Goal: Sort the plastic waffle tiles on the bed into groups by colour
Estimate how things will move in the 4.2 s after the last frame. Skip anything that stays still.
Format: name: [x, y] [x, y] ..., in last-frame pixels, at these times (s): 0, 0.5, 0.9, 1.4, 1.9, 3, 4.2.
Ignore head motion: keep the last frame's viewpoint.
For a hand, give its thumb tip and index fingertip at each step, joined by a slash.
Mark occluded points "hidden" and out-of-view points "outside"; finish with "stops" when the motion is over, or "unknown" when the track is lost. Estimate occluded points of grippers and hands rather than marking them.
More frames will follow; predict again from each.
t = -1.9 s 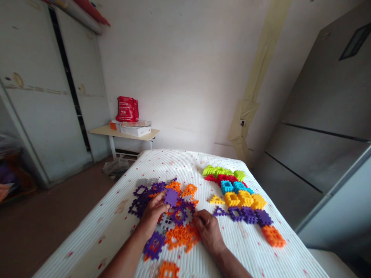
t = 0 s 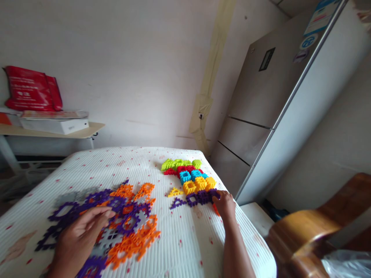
purple openwork tile: hidden hidden hidden hidden [112, 205] [107, 203] [195, 198]
left hand: [112, 211]/[108, 210] [108, 211]/[106, 211] [84, 212]/[91, 206] [109, 215]/[116, 209] [109, 212]/[112, 207] [104, 206]/[110, 199] [127, 211]/[127, 202]
right hand: [216, 197]/[215, 192] [215, 197]/[214, 192] [214, 191]/[216, 187] [189, 197]/[186, 197] [175, 207]/[171, 209] [166, 214]/[160, 216] [193, 200]/[188, 192]

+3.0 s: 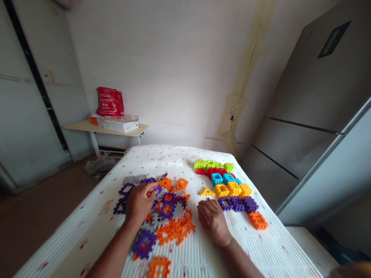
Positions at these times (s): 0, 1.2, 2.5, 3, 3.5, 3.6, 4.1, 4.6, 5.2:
purple openwork tile: [157, 189] [230, 202] hidden [238, 202] stops
purple frame tile: [168, 199] [168, 199] [169, 200] [167, 204] [187, 211] [189, 212] [193, 219] [196, 222] [225, 202]
left hand: [154, 191]/[157, 186] [172, 199]/[170, 191] [162, 204]/[168, 200] [164, 207]/[169, 198] [179, 212]/[181, 220] [182, 216]/[186, 224] [188, 223]/[191, 231] [190, 225]/[196, 230] [177, 210]/[182, 214]
right hand: [201, 210]/[196, 211] [227, 204]/[223, 195] [234, 203]/[228, 204] [200, 217]/[197, 222] [192, 216]/[191, 212] [192, 218]/[193, 213] [195, 226]/[192, 222] [195, 229]/[193, 228] [232, 206]/[227, 209]

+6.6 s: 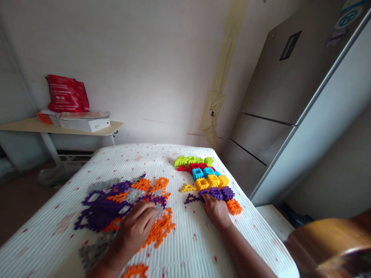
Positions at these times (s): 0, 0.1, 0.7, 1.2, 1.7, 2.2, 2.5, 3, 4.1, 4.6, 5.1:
purple window tile: hidden hidden hidden [143, 202] [152, 201] [151, 199] [154, 202] [156, 210] [218, 190] stops
purple frame tile: hidden hidden hidden hidden hidden hidden hidden [150, 213] [145, 199] stops
left hand: [151, 213]/[158, 215] [150, 212]/[157, 213] [150, 211]/[156, 213] [134, 200]/[138, 198] [142, 214]/[153, 209] [141, 212]/[147, 215] [138, 207]/[149, 199] [150, 208]/[152, 207] [146, 203]/[144, 204] [146, 204]/[144, 205] [139, 201]/[139, 203]
right hand: [208, 202]/[204, 200] [208, 203]/[205, 199] [206, 201]/[206, 202] [201, 203]/[200, 201] [167, 205]/[158, 203] [163, 206]/[158, 205] [162, 201]/[158, 200] [161, 201]/[157, 201] [217, 194]/[220, 191] [217, 196]/[219, 197] [217, 195]/[219, 196]

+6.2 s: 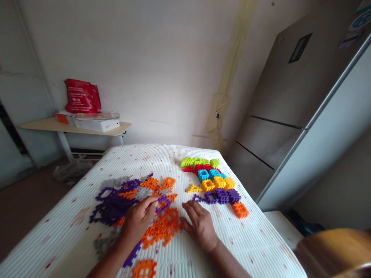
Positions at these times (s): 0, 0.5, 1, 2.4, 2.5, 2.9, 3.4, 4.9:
purple frame tile: [162, 204] [168, 212] [207, 195] [210, 196] [210, 196] [210, 196] [210, 196] hidden
purple frame tile: hidden hidden hidden hidden hidden hidden [130, 193] [212, 195]
left hand: [155, 203]/[158, 202] [163, 204]/[165, 196] [163, 205]/[162, 193] [140, 197]/[145, 194] [124, 193]/[130, 189] [127, 191]/[127, 189] [130, 188]/[132, 186] [163, 205]/[165, 203]
right hand: [183, 218]/[181, 206] [171, 223]/[172, 208] [208, 201]/[209, 198] [211, 200]/[211, 198] [208, 199]/[208, 195] [199, 205]/[195, 205] [198, 206]/[195, 208] [214, 202]/[215, 200]

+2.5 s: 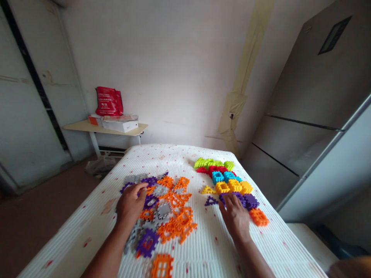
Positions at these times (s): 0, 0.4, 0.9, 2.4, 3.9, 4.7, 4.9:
purple frame tile: hidden hidden [149, 188] [227, 198] stops
left hand: [144, 188]/[149, 185] [146, 187]/[146, 185] [148, 184]/[150, 183] [179, 203]/[180, 201] [151, 182]/[152, 179] [152, 184]/[150, 181] [152, 186]/[148, 184]
right hand: [222, 201]/[223, 197] [214, 207]/[210, 206] [213, 207]/[209, 209] [229, 205]/[230, 204] [221, 203]/[218, 203] [218, 206]/[215, 209] [218, 206]/[214, 209]

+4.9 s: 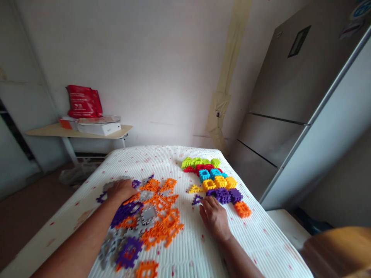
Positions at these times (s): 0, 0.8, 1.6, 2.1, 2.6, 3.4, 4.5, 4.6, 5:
purple openwork tile: [136, 185] [167, 202] [193, 227] [196, 225] [225, 193] stops
solid purple square tile: hidden [121, 199] [121, 199] [121, 199] [121, 199] [121, 199] [121, 199] [121, 199] [129, 195]
left hand: [135, 191]/[131, 190] [163, 208]/[164, 194] [164, 216]/[172, 208] [164, 216]/[171, 211] [165, 216]/[171, 211] [165, 216]/[172, 212] [120, 202]/[117, 197] [119, 202]/[117, 196] [124, 198]/[121, 198]
right hand: [203, 204]/[200, 207] [191, 210]/[188, 209] [201, 224]/[199, 221] [203, 235]/[198, 222] [226, 195]/[227, 190] [224, 195]/[224, 192] [211, 201]/[208, 200] [211, 202]/[208, 200] [200, 206]/[195, 207]

